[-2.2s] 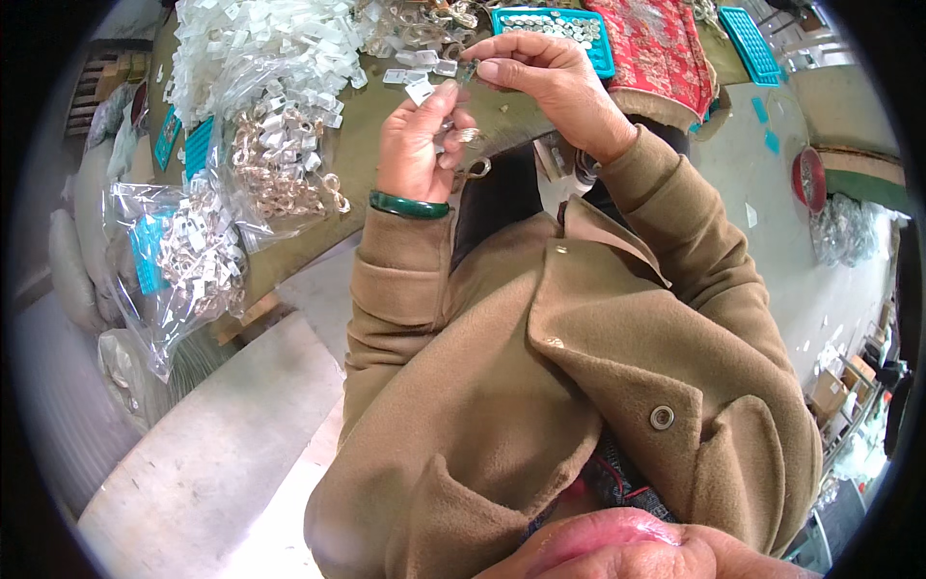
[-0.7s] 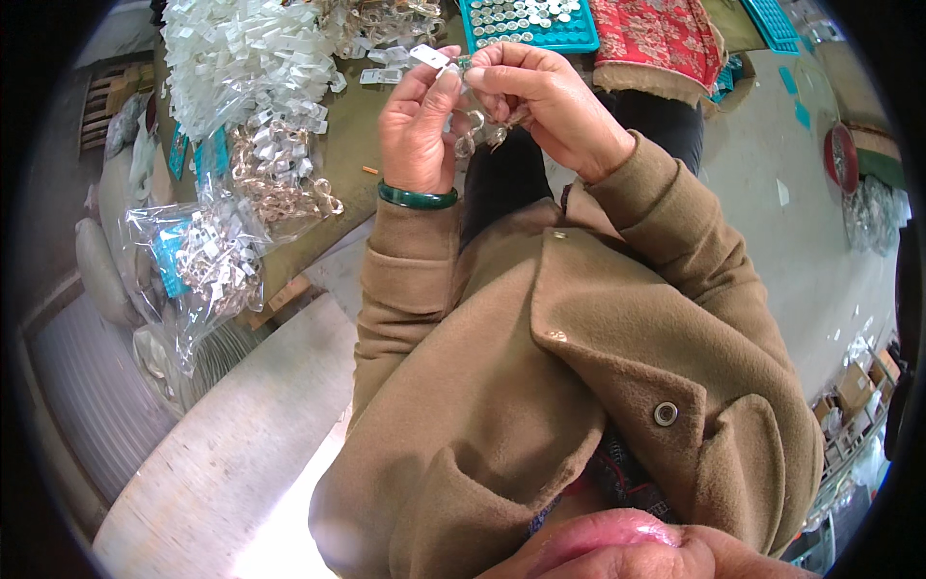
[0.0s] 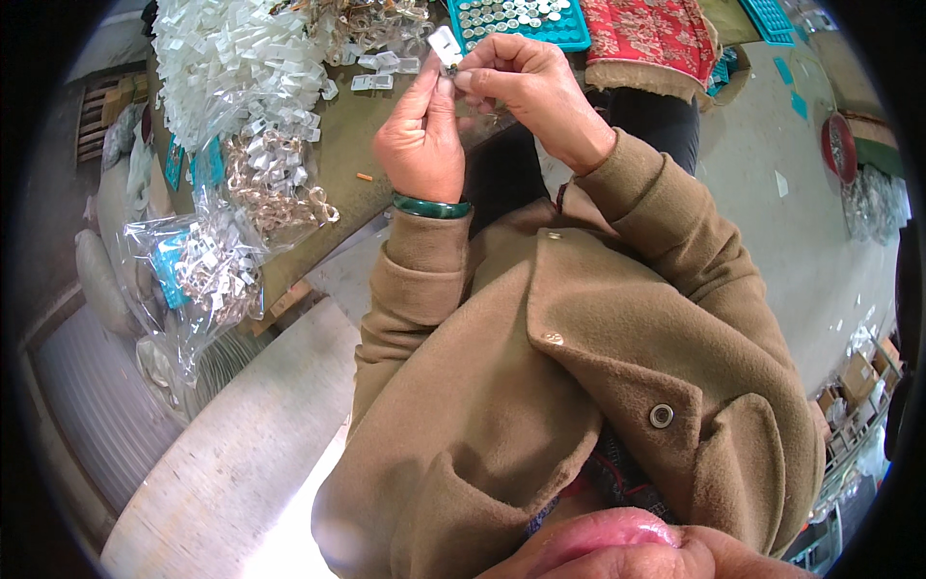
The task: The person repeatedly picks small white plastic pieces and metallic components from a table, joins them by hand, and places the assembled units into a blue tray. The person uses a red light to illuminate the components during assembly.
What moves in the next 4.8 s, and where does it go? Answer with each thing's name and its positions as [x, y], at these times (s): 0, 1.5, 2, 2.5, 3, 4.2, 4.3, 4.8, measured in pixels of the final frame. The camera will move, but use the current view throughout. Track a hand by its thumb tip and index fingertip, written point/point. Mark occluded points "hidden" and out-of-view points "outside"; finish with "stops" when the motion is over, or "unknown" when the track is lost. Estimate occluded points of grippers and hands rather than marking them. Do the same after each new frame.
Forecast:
white hinged plastic battery case: [447, 52] [465, 69] [470, 78] [468, 67] [468, 69] [458, 75] [459, 73] [462, 68]
coiled LED wire string with circuit board: [482, 104] [522, 108] [524, 123] [522, 116] [525, 116] [506, 128] [504, 130] [510, 119]
left hand: [445, 78]/[434, 54] [451, 79]/[468, 72] [478, 96]/[479, 82] [465, 86]/[475, 76] [465, 91]/[474, 79] [449, 86]/[461, 86] [452, 85]/[464, 87] [464, 90]/[470, 79]
right hand: [464, 78]/[458, 76] [561, 42]/[563, 32] [528, 32]/[535, 30] [517, 36]/[503, 28] [511, 42]/[505, 35] [499, 31]/[498, 20] [497, 37]/[499, 28] [482, 59]/[478, 36]

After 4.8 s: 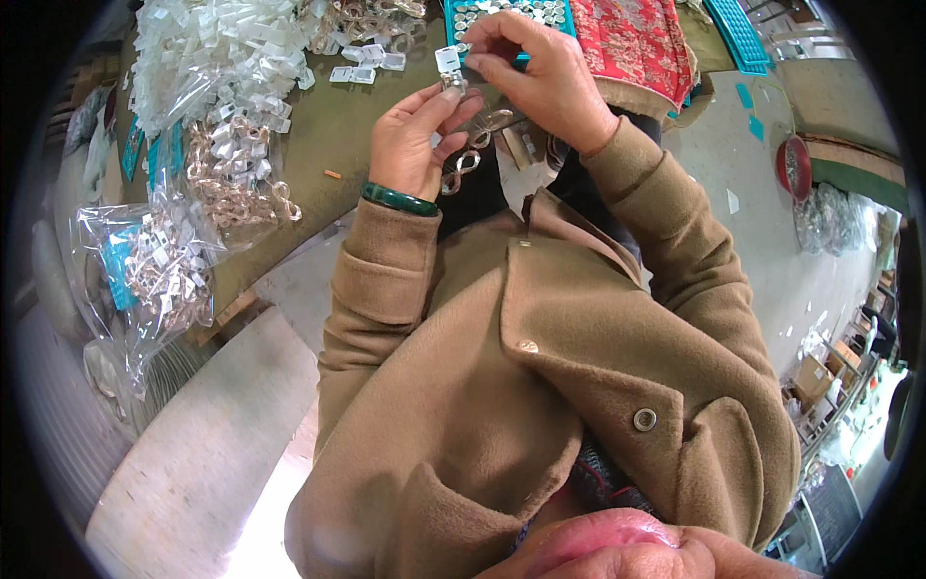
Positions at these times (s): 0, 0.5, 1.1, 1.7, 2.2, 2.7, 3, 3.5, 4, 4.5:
white hinged plastic battery case: [450, 69] [455, 72] [472, 75] [503, 93] [551, 116] [547, 90] [543, 99] [534, 80] [519, 83] [488, 96]
coiled LED wire string with circuit board: [491, 124] [477, 135] [489, 170] [532, 178] [548, 186] [549, 159] [540, 171] [543, 158] [533, 157] [505, 162]
assembled LED string with closed white case: [447, 161] [453, 171] [456, 168] [491, 165] [517, 160] [519, 140] [514, 149] [508, 140] [496, 149] [473, 153]
left hand: [449, 90]/[455, 81] [458, 97]/[457, 80] [454, 99]/[466, 87] [468, 85]/[490, 83] [525, 103]/[541, 106] [539, 86]/[554, 92] [535, 94]/[551, 101] [509, 72]/[539, 76] [487, 75]/[519, 79] [469, 87]/[484, 95]
right hand: [474, 61]/[473, 38] [473, 96]/[468, 84] [470, 72]/[456, 88] [520, 110]/[488, 76] [560, 125]/[552, 94] [589, 15]/[593, 10] [599, 42]/[597, 37] [616, 34]/[598, 24] [545, 68]/[534, 69] [501, 91]/[492, 88]

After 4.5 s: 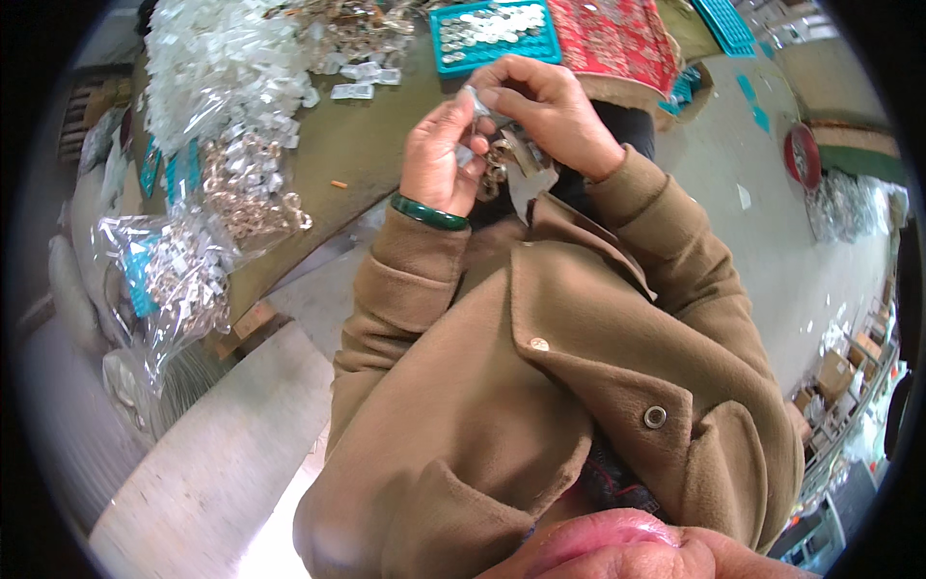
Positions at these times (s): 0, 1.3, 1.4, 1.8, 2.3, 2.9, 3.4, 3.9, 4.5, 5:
white hinged plastic battery case: hidden [354, 91] [353, 81] [354, 98] [379, 98] [355, 119] [402, 116] [416, 112] [419, 119] [420, 98]
coiled LED wire string with circuit board: hidden hidden hidden hidden hidden [381, 112] [451, 148] [446, 167] [465, 96] [468, 140]
left hand: [456, 94]/[472, 100] [230, 144]/[216, 135] [276, 136]/[273, 117] [350, 102]/[365, 97] [370, 103]/[392, 96] [367, 100]/[395, 89] [426, 113]/[440, 109] [441, 109]/[445, 108] [455, 111]/[449, 107] [407, 92]/[431, 80]
right hand: [485, 95]/[477, 93] [382, 98]/[387, 93] [381, 94]/[387, 89] [374, 87]/[376, 89] outside [404, 117]/[399, 107] [460, 75]/[438, 61] [478, 90]/[468, 74] [475, 83]/[469, 79] [451, 109]/[451, 106]

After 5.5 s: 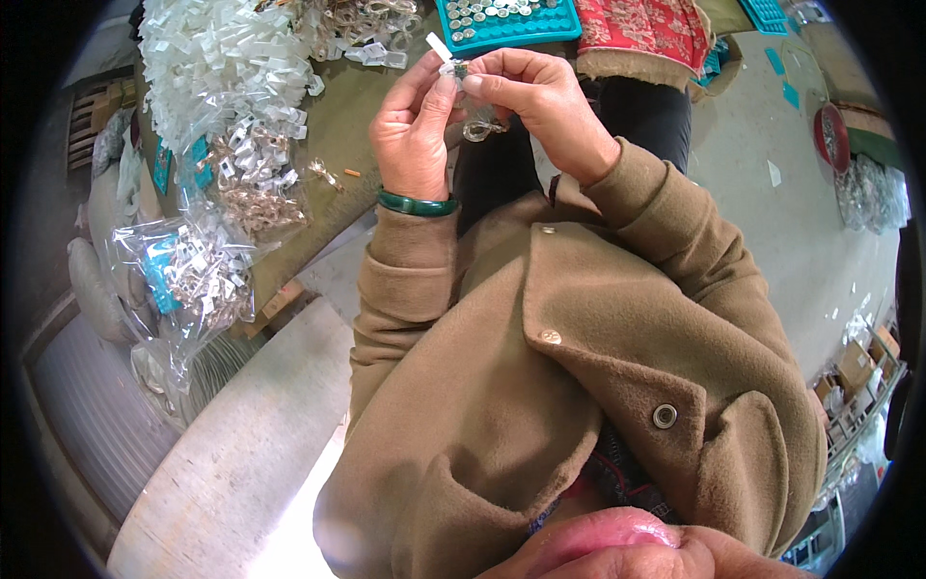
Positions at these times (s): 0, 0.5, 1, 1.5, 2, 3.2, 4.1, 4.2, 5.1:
white hinged plastic battery case: [446, 58] [438, 55] [440, 53] [427, 76] [422, 79] [434, 58] [454, 56] [455, 57] [430, 41]
coiled LED wire string with circuit board: [482, 124] [483, 128] [480, 123] [487, 106] [500, 83] [497, 80] hidden hidden [486, 79]
left hand: [443, 81]/[438, 54] [429, 80]/[427, 55] [437, 82]/[428, 56] [429, 82]/[431, 72] [396, 90]/[415, 71] [434, 77]/[447, 65] [456, 80]/[459, 60] [458, 83]/[461, 63] [430, 62]/[441, 55]
right hand: [473, 81]/[465, 81] [457, 85]/[457, 86] [458, 84]/[454, 81] [471, 82]/[453, 64] [474, 85]/[469, 71] [466, 32]/[452, 20] [464, 74]/[462, 62] [467, 78]/[464, 67] [468, 25]/[456, 14]

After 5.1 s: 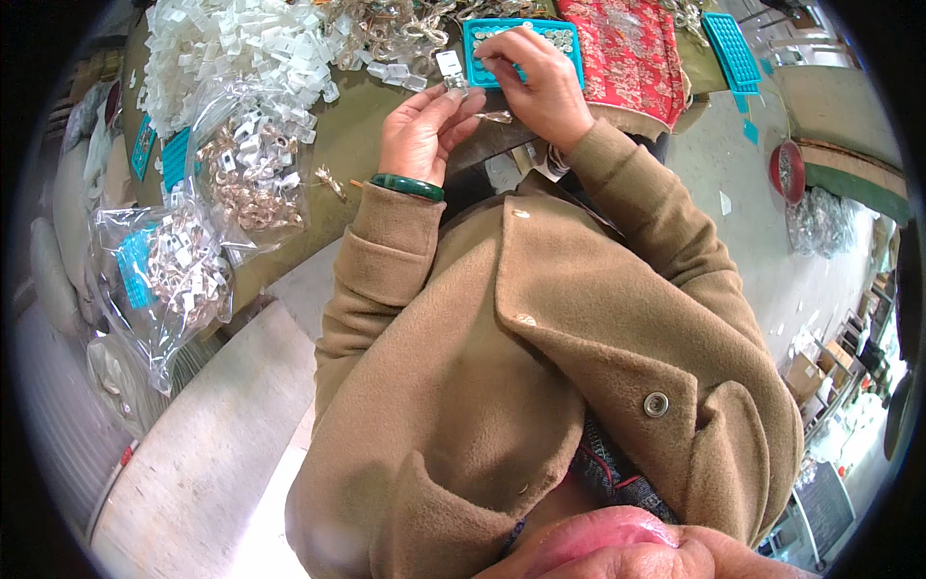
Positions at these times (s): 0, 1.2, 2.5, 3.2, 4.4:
white hinged plastic battery case: [451, 72] [518, 77] [562, 113] [556, 107] [523, 103]
coiled LED wire string with circuit board: [495, 116] hidden [578, 142] [539, 161] [518, 167]
left hand: [450, 92]/[458, 86] [504, 99]/[515, 92] [559, 113]/[567, 117] [548, 100]/[564, 105] [504, 87]/[521, 102]
right hand: [491, 65]/[484, 54] [515, 80]/[507, 88] [592, 116]/[589, 87] [599, 56]/[605, 53] [535, 96]/[531, 94]

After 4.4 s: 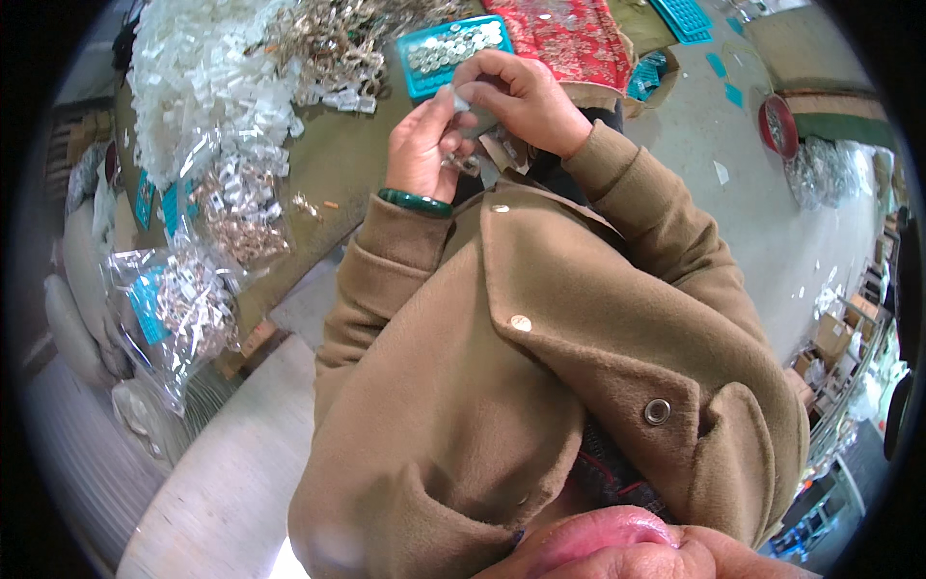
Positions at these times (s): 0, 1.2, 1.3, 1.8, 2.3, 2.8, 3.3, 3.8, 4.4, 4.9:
white hinged plastic battery case: [457, 100] [362, 135] [359, 134] [354, 138] [348, 143] [342, 148] [346, 143] hidden hidden hidden
coiled LED wire string with circuit board: [466, 161] [395, 176] [397, 176] [367, 174] [372, 172] [377, 170] [379, 169] [403, 178] [409, 175] [414, 172]
white hinged plastic battery case: hidden hidden hidden [338, 106] [346, 106] [340, 117] [320, 115] [341, 110] [362, 104] [375, 98]
coiled LED wire string with circuit board: hidden hidden hidden hidden hidden [373, 75] [354, 106] [369, 152] [396, 142] [426, 118]
left hand: [435, 89]/[457, 100] [345, 123]/[361, 128] [349, 125]/[355, 122] [350, 100]/[334, 118] [353, 100]/[333, 104] [314, 115]/[341, 121] [333, 106]/[341, 106] [357, 111]/[366, 112] [387, 105]/[386, 97] [398, 106]/[403, 94]
right hand: [465, 90]/[463, 90] [545, 69]/[533, 41] [546, 77]/[528, 46] [560, 44]/[539, 23] [482, 38]/[475, 22] [381, 60]/[388, 48] [380, 94]/[379, 84] [385, 91]/[375, 79] [405, 96]/[404, 91] [426, 81]/[422, 77]

